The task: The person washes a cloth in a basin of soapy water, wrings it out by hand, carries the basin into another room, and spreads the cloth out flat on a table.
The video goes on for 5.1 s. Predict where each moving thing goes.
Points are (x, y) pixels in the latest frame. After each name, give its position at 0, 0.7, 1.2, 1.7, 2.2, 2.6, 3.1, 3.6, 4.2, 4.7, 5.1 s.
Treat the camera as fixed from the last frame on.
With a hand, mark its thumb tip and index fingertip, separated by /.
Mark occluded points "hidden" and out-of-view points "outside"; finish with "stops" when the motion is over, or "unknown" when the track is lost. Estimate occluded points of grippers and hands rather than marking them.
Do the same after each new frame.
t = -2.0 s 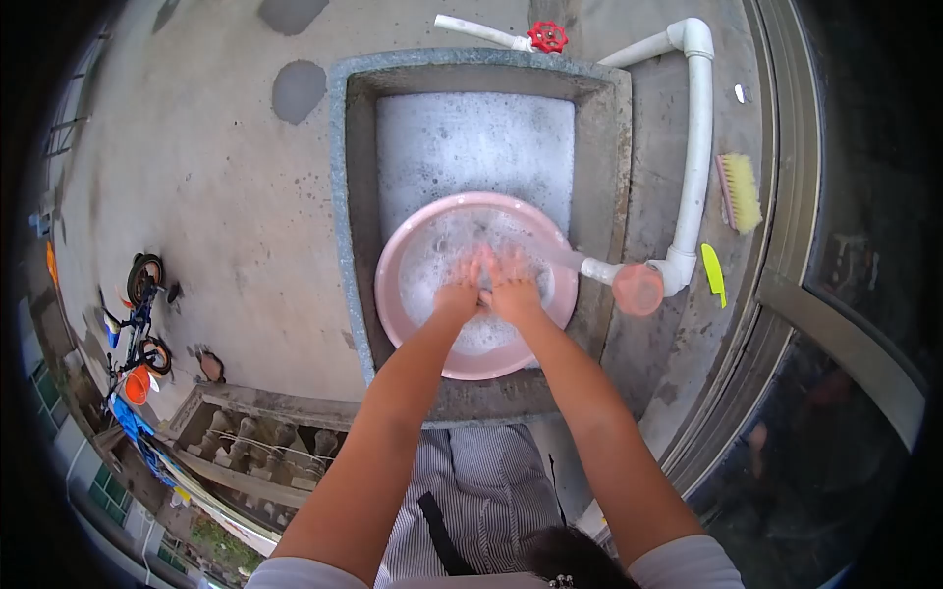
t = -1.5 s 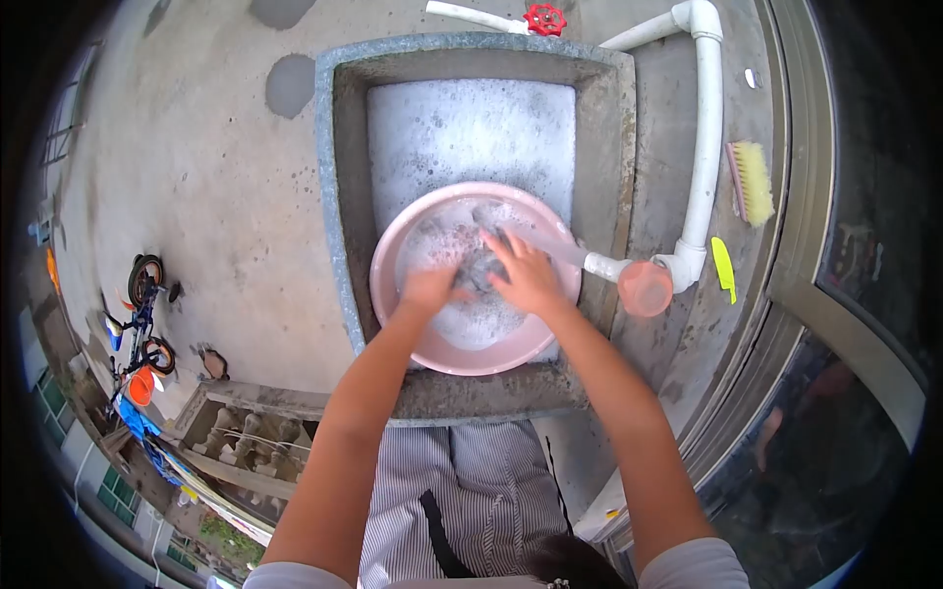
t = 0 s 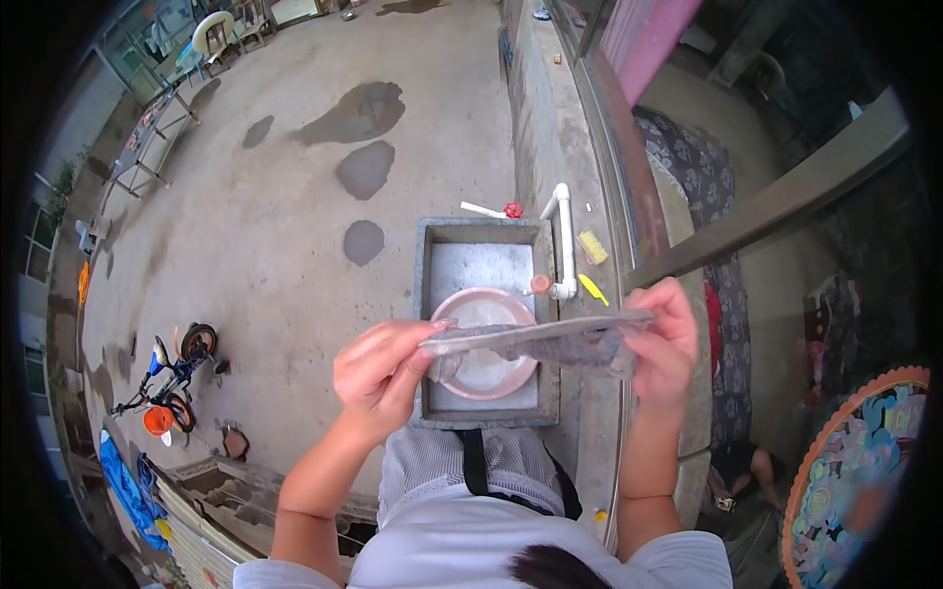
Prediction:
grey patterned cloth: (538, 340) (484, 329) (484, 338) (485, 356) (491, 347) (489, 340) (491, 336) (458, 335) (469, 348) (446, 314) (476, 301)
left hand: (431, 343)/(434, 326) (453, 334)/(456, 332) (482, 358)/(478, 325) (467, 364)/(463, 366) (464, 353)/(459, 345) (467, 342)/(465, 331) (461, 340)/(465, 331) (448, 363)/(455, 354) (411, 360)/(400, 359) (323, 337)/(254, 289) (428, 334)/(403, 285)
right hand: (629, 335)/(641, 309) (514, 336)/(515, 330) (483, 346)/(488, 325) (502, 363)/(502, 357) (498, 357)/(498, 344) (493, 339)/(497, 321) (499, 346)/(505, 340) (477, 350)/(476, 326) (516, 354)/(523, 348) (586, 276)/(604, 285) (528, 274)/(560, 286)

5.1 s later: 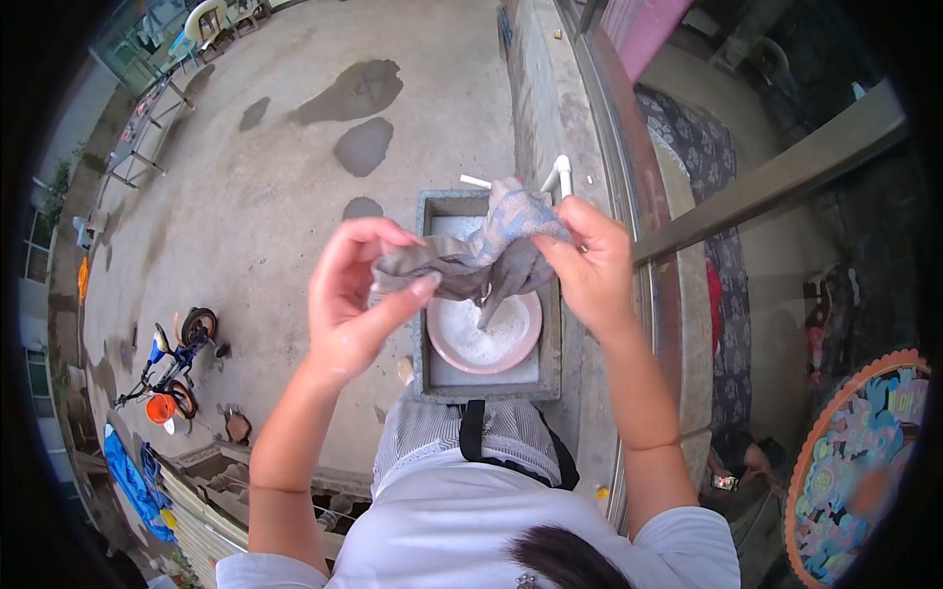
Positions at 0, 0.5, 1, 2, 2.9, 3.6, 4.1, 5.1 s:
grey patterned cloth: (479, 258) (490, 228) (496, 297) (478, 300) (488, 282) (485, 300) (491, 309) (427, 317)
left hand: (429, 291)/(404, 240) (496, 312)/(483, 261) (436, 244)/(441, 227) (431, 335)/(425, 311) (485, 315)/(492, 280) (469, 320)/(466, 297) (487, 285)/(494, 283) (439, 343)/(428, 328)
right hand: (531, 232)/(565, 245) (528, 208)/(550, 212) (574, 321)/(573, 313) (510, 282)/(508, 271) (525, 304)/(534, 248) (502, 309)/(496, 289) (490, 322)/(494, 318) (519, 347)/(521, 351)

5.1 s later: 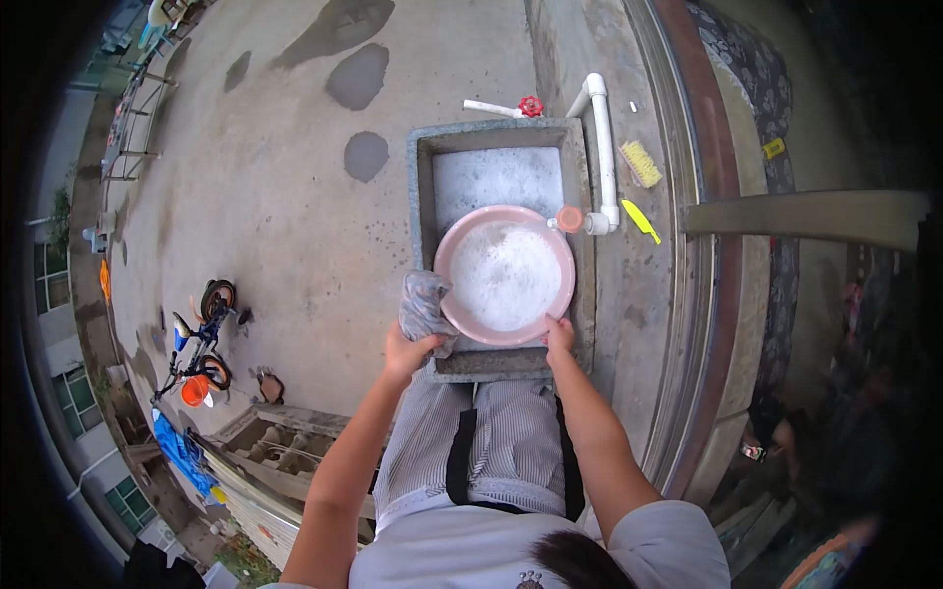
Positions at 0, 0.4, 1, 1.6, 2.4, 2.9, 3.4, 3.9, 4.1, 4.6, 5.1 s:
grey patterned cloth: (424, 306) (411, 321) (378, 324) (379, 316) (348, 330) (347, 336) (351, 336) (352, 334) (349, 336) (336, 343) (331, 350)
pink and white plastic basin: (504, 275) (500, 283) (513, 328) (526, 353) (505, 302) (473, 271) (446, 278) (473, 255) (512, 268) (509, 282) (492, 311)
left hand: (441, 341)/(428, 318) (426, 353)/(416, 327) (388, 355)/(383, 329) (386, 350)/(387, 324) (365, 367)/(362, 340) (368, 371)/(359, 347) (372, 368)/(359, 345) (371, 367)/(354, 341) (367, 366)/(350, 340) (355, 372)/(341, 348) (350, 377)/(336, 354)
right hand: (545, 315)/(547, 318) (531, 319)/(535, 320) (526, 343)/(528, 345) (532, 388)/(538, 394) (537, 364)/(556, 345) (524, 323)/(541, 305) (503, 318)/(517, 296) (523, 308)/(537, 290) (547, 329)/(560, 312) (553, 337)/(565, 320) (548, 354)/(549, 342)

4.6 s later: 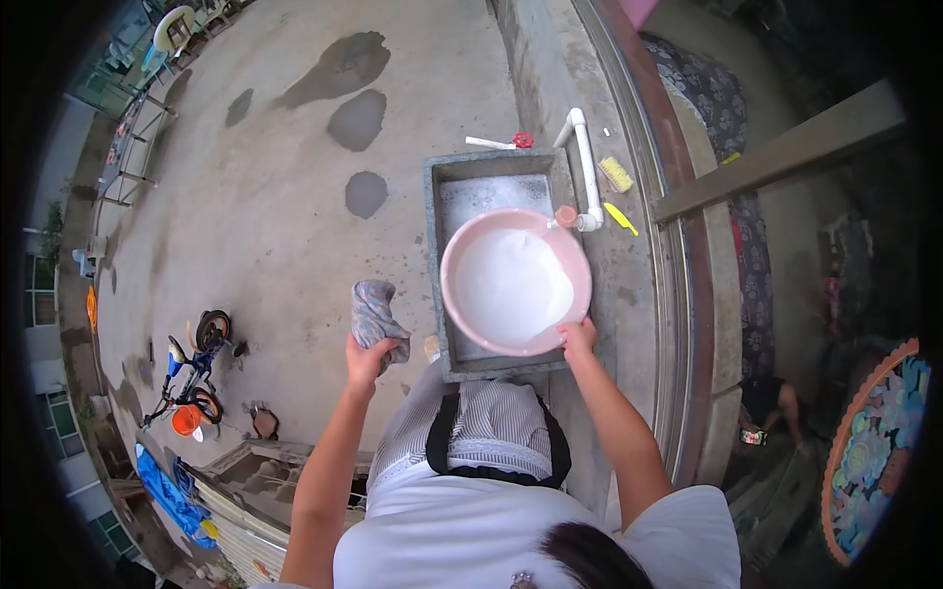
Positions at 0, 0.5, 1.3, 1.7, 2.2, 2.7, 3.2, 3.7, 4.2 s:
grey patterned cloth: (377, 317) (371, 325) (366, 334) (366, 335) (371, 323) (359, 325) (391, 314) (486, 277) (521, 258)
pink and white plastic basin: (516, 281) (504, 305) (504, 248) (483, 256) (493, 258) (498, 271) (512, 273) (511, 281) (512, 262)
left hand: (395, 341)/(380, 323) (389, 348)/(374, 330) (381, 357)/(367, 338) (381, 358)/(366, 341) (388, 349)/(370, 330) (376, 348)/(362, 329) (405, 339)/(392, 319) (494, 293)/(483, 291) (498, 272)/(489, 265)
right hand: (558, 325)/(566, 310) (557, 335)/(555, 327) (540, 305)/(554, 291) (528, 305)/(542, 289) (539, 307)/(552, 289) (516, 337)/(501, 338) (540, 327)/(543, 321) (551, 317)/(567, 305) (544, 266)/(550, 262)

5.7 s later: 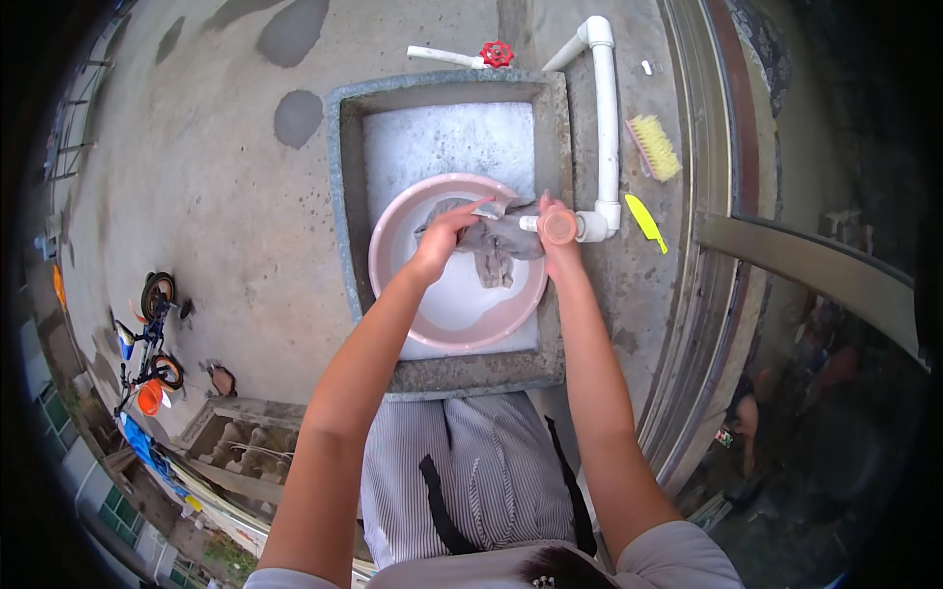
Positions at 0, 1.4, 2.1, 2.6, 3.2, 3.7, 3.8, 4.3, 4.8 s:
grey patterned cloth: (489, 239) (450, 214) (425, 386) (441, 334) hidden hidden hidden (444, 442) (457, 240)
left hand: (474, 215)/(486, 214) (415, 218)/(420, 204) (208, 401)/(200, 344) (297, 323)/(305, 299) unknown
right hand: (544, 197)/(536, 204) (484, 229)/(494, 210) (678, 349)/(690, 317) (577, 360)/(586, 331) unknown

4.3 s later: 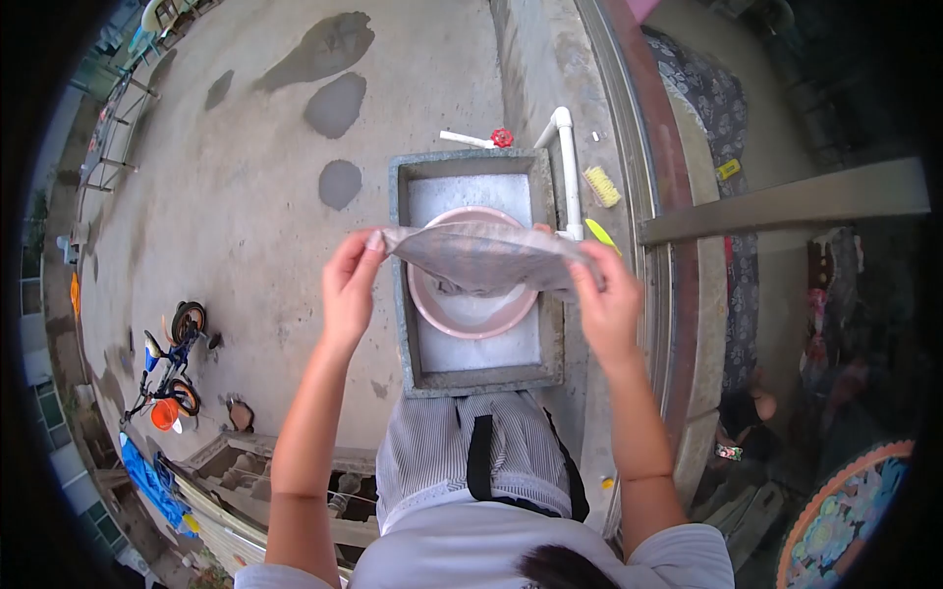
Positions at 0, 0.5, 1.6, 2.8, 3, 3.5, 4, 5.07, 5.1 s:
grey patterned cloth: (483, 258) (477, 267) (474, 262) (469, 246) (465, 248) (466, 258) (472, 263) (479, 281) (479, 283)
left hand: (379, 244)/(389, 239) (460, 269)/(454, 262) (469, 251)/(467, 250) (462, 250)/(461, 246) (456, 280)/(455, 277) (470, 273)/(468, 271) (468, 261)/(456, 247) (438, 291)/(446, 272) (433, 293)/(442, 272)
right hand: (577, 264)/(582, 247) (496, 273)/(503, 262) (475, 253)/(480, 251) (477, 240)/(482, 226) (486, 276)/(489, 261) (472, 256)/(483, 248) (479, 245)/(492, 235) (537, 278)/(531, 286) (537, 279)/(531, 288)

